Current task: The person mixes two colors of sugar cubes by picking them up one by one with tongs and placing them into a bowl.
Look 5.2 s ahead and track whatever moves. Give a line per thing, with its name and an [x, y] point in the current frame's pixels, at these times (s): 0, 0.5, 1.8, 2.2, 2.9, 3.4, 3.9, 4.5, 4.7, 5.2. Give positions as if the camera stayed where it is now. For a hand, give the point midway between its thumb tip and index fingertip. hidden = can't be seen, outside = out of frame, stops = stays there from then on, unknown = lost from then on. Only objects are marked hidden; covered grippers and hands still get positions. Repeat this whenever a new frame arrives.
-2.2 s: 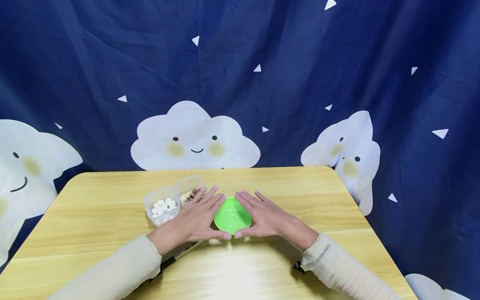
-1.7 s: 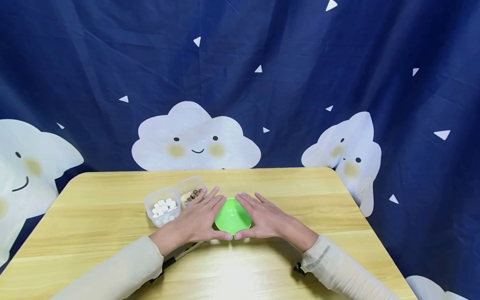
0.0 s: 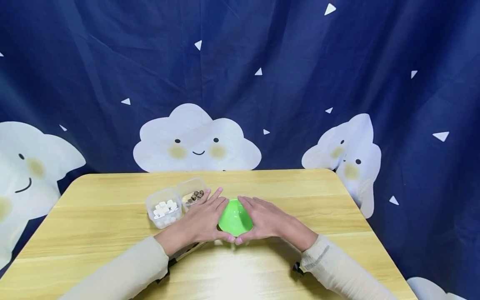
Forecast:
left hand: [230, 219] [229, 220] [228, 221] [226, 221] [227, 221] [221, 218] [203, 222] [194, 229] [189, 233] [184, 241]

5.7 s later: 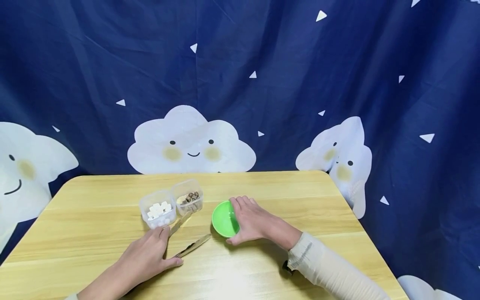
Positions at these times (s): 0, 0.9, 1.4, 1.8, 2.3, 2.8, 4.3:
metal tongs with black handle: [160, 254] [157, 252] [156, 249] [155, 244] [153, 240] [147, 235] [127, 212]
left hand: [173, 248] [171, 244] [173, 240] [174, 236] [174, 235] [169, 230] [147, 208]

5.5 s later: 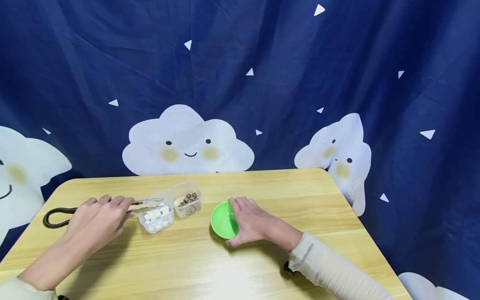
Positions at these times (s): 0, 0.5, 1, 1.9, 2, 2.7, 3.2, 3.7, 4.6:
metal tongs with black handle: [107, 211] [112, 210] [118, 208] [119, 206] [119, 206] [113, 208] [108, 208] [107, 207] [123, 204]
white sugar cube: hidden hidden hidden [162, 208] [162, 208] [162, 205] [162, 201] [164, 197] [180, 195]
left hand: [126, 208] [129, 210] [127, 210] [129, 208] [129, 210] [130, 205] [125, 206] [122, 205] [140, 203]

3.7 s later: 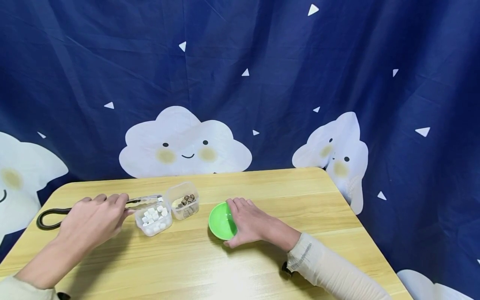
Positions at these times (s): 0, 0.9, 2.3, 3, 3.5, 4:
metal tongs with black handle: [103, 210] [119, 207] [161, 210] [178, 213] [182, 213] [184, 213]
white sugar cube: [161, 199] [176, 197] [210, 206] [223, 213] [226, 216] [227, 217]
left hand: [118, 208] [136, 205] [175, 210] [192, 213] [195, 216] [196, 217]

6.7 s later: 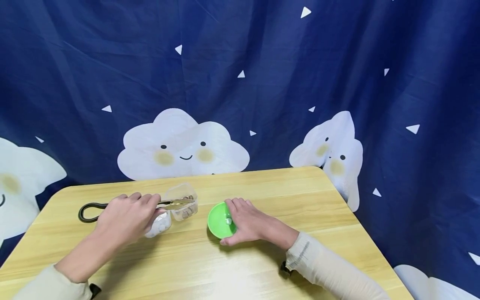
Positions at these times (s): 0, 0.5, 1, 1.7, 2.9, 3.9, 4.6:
metal tongs with black handle: [137, 208] [113, 212] [104, 214] [110, 213] [116, 213] stops
left hand: [152, 207] [130, 211] [123, 213] [129, 213] [132, 217] [133, 214] [137, 218]

